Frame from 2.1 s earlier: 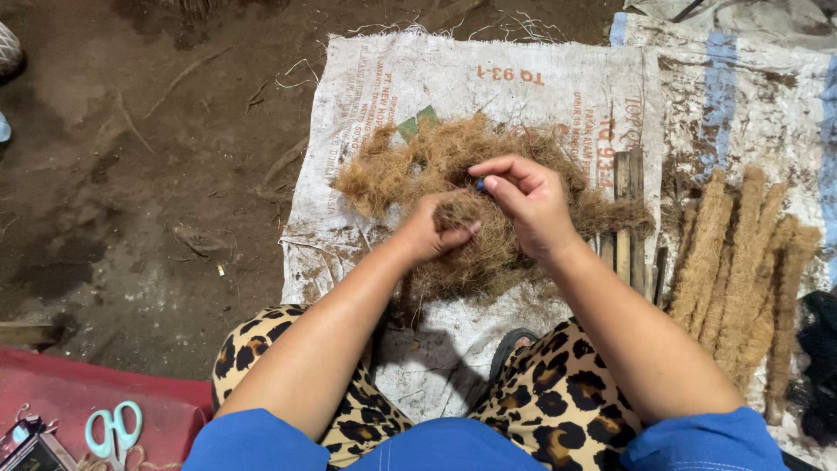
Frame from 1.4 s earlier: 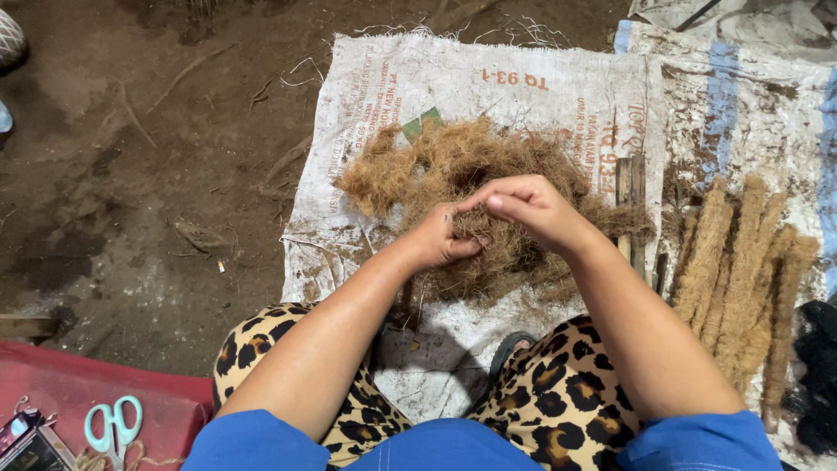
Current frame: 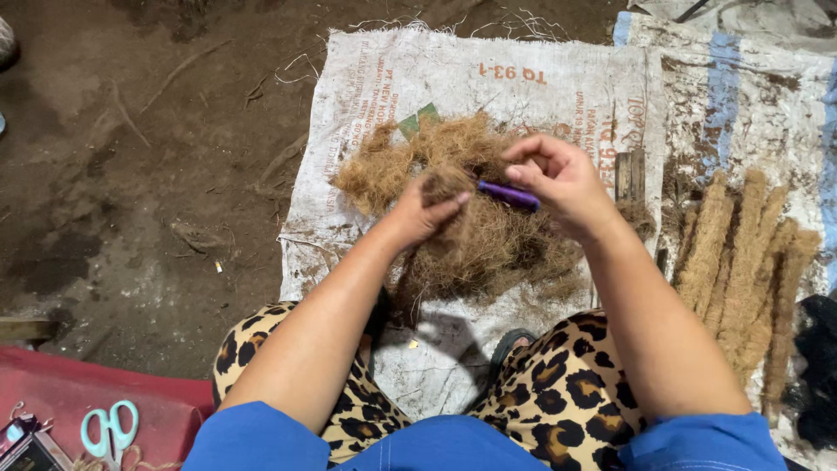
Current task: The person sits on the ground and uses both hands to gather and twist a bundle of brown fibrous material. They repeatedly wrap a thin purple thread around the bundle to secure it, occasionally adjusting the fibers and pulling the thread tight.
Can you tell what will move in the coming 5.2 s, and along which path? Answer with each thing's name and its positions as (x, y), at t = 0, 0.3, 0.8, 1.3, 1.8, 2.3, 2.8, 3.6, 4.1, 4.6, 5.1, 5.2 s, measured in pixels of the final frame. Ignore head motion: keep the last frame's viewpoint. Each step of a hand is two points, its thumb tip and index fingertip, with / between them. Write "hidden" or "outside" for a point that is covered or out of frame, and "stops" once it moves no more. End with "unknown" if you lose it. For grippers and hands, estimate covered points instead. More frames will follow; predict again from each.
brown coconut fiber bundle on a stick: (443, 187) (418, 162) (407, 154) (422, 169) (433, 187) (437, 185) (439, 189) (433, 187) (428, 181) (422, 175) (410, 174) (407, 172)
left hand: (469, 198)/(462, 189) (446, 172)/(447, 157) (436, 164)/(419, 134) (453, 181)/(464, 159) (459, 204)/(449, 181) (463, 205)/(426, 169) (465, 208)/(459, 187) (460, 207)/(435, 181) (454, 197)/(430, 170) (448, 189)/(417, 167) (432, 190)/(407, 162) (434, 190)/(417, 170)
right hand: (508, 172)/(506, 163) (507, 180)/(509, 178) (622, 143)/(629, 152) (544, 157)/(541, 170) (517, 143)/(512, 146) (567, 166)/(549, 156) (481, 198)/(466, 179) (494, 185)/(496, 199) (501, 167)/(504, 186) (567, 126)/(581, 149) (445, 228)/(441, 195) (444, 221)/(441, 207)

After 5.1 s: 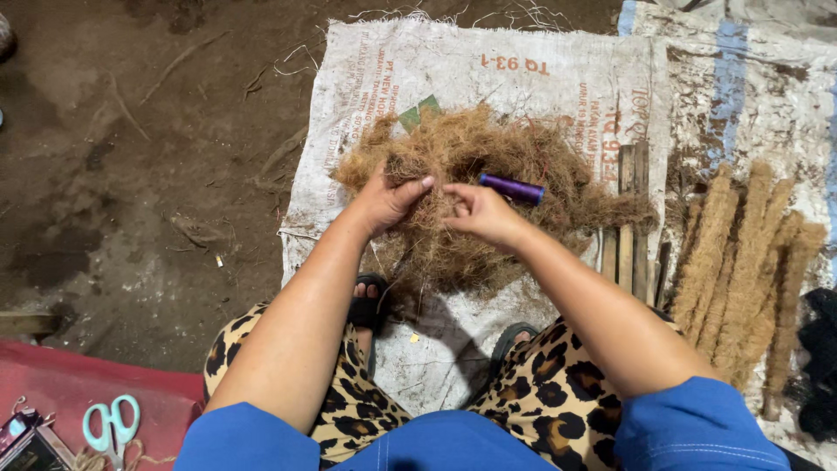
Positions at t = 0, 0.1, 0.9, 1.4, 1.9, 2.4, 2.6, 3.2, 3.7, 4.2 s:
brown coconut fiber bundle on a stick: (407, 167) (404, 166) (408, 168) (426, 172) (435, 185) (446, 202) (451, 197) (449, 172) (452, 181) (450, 180)
left hand: (429, 184)/(403, 156) (432, 184)/(413, 164) (436, 184)/(401, 156) (452, 192)/(446, 148) (468, 213)/(460, 152) (471, 250)/(480, 168) (474, 238)/(478, 162) (442, 189)/(430, 164) (463, 206)/(460, 173) (447, 191)/(452, 163)
right hand: (443, 223)/(438, 189) (442, 215)/(439, 201) (504, 142)/(508, 161) (477, 152)/(479, 159) (466, 179)/(452, 159) (465, 218)/(436, 189) (468, 210)/(442, 188) (457, 191)/(460, 154) (475, 162)/(479, 169) (454, 205)/(449, 167)

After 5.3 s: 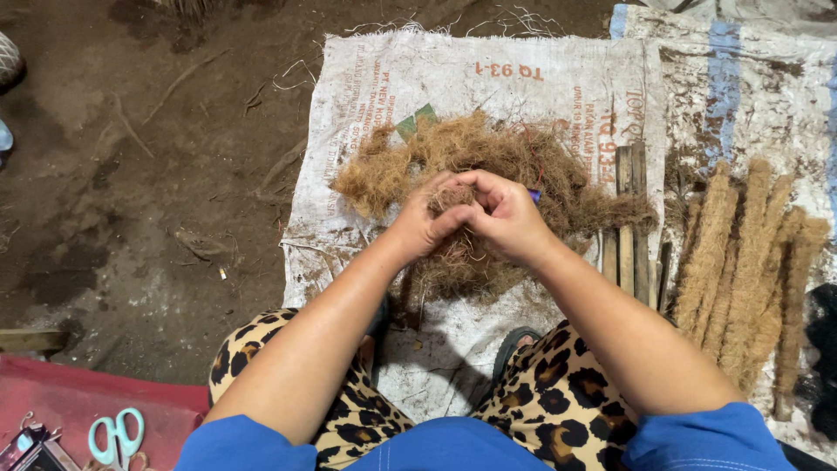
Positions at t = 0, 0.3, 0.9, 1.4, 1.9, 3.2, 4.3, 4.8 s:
brown coconut fiber bundle on a stick: (450, 199) (443, 199) (439, 196) (444, 201) (463, 224) (483, 239) (474, 216) (474, 217)
left hand: (465, 216)/(452, 171) (466, 209)/(467, 187) (469, 199)/(467, 194) (471, 209)/(465, 201) (488, 242)/(483, 198) (502, 264)/(501, 213) (498, 233)/(485, 188) (499, 233)/(491, 192)
right hand: (459, 209)/(451, 186) (465, 216)/(448, 183) (493, 166)/(474, 165) (492, 157)/(484, 155) (461, 196)/(448, 193) (451, 207)/(447, 205) (494, 198)/(483, 194) (492, 199)/(498, 182)

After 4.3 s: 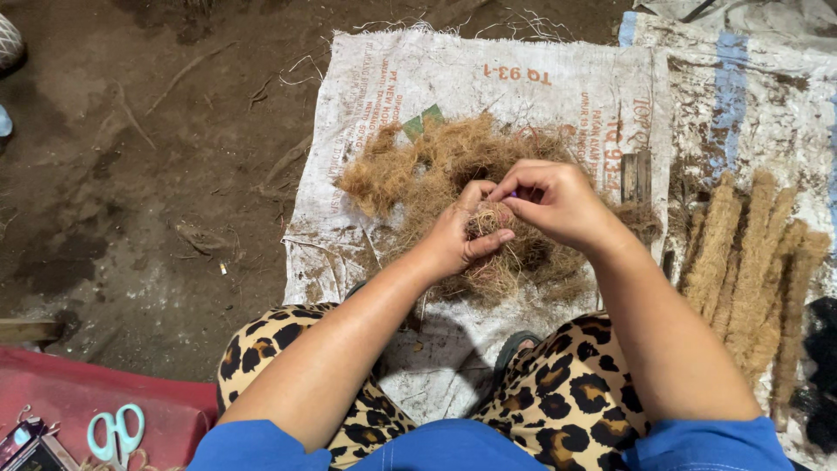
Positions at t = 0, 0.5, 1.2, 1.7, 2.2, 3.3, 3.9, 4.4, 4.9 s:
brown coconut fiber bundle on a stick: (488, 221) (488, 222) (488, 221) (488, 221) (482, 215) (482, 209) (471, 202) (471, 206) (468, 211)
left hand: (512, 240)/(499, 193) (514, 240)/(505, 197) (511, 242)/(501, 204) (510, 241)/(502, 208) (506, 234)/(477, 181) (506, 205)/(499, 191) (497, 212)/(470, 169) (496, 224)/(479, 179) (496, 223)/(482, 203)
right hand: (509, 203)/(498, 199) (506, 204)/(514, 187) (518, 213)/(513, 194) (513, 214)/(509, 199) (526, 209)/(528, 203) (436, 257)/(434, 253) (488, 242)/(484, 247) (509, 210)/(509, 208) (518, 200)/(517, 198)

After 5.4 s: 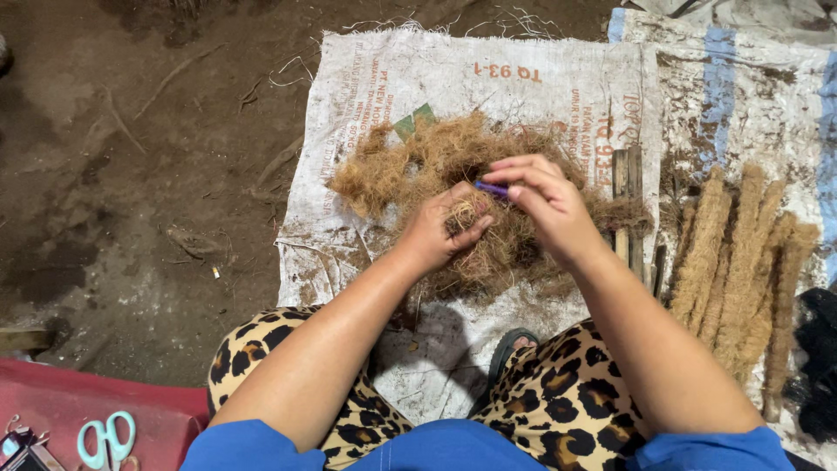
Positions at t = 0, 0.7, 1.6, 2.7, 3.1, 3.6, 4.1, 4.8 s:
brown coconut fiber bundle on a stick: (466, 216) (481, 243) (490, 261) (492, 266) (489, 266) (491, 264) (493, 265) (498, 261)
left hand: (495, 228)/(482, 187) (503, 263)/(498, 215) (504, 283)/(506, 239) (500, 293)/(506, 257) (499, 291)/(514, 244) (498, 292)/(511, 243) (500, 293)/(506, 257) (508, 283)/(503, 243)
right hand: (511, 191)/(491, 185) (500, 193)/(491, 198) (481, 237)/(476, 236) (487, 227)/(482, 227) (506, 209)/(503, 206) (538, 172)/(535, 164) (498, 232)/(510, 226) (470, 226)/(474, 223)

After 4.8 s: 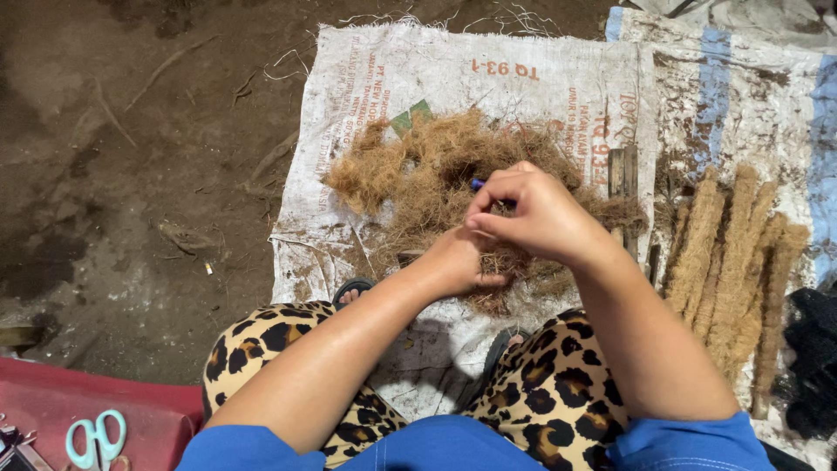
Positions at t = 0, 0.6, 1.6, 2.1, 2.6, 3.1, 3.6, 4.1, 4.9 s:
brown coconut fiber bundle on a stick: (497, 259) (468, 201) (445, 197) (442, 202) (440, 202) (438, 202) (437, 199) (438, 202) (432, 199)
left hand: (506, 282)/(502, 241) (482, 199)/(477, 206) (469, 209)/(449, 173) (471, 218)/(452, 179) (467, 214)/(446, 177) (468, 215)/(444, 175) (464, 208)/(440, 172) (467, 211)/(465, 181) (460, 202)/(448, 181)
right hand: (472, 223)/(475, 220) (440, 241)/(441, 237) (478, 201)/(484, 206) (478, 197)/(481, 204) (486, 201)/(496, 202) (490, 195)/(499, 198) (491, 190)/(498, 192) (494, 184)/(493, 182) (484, 186)/(486, 184)

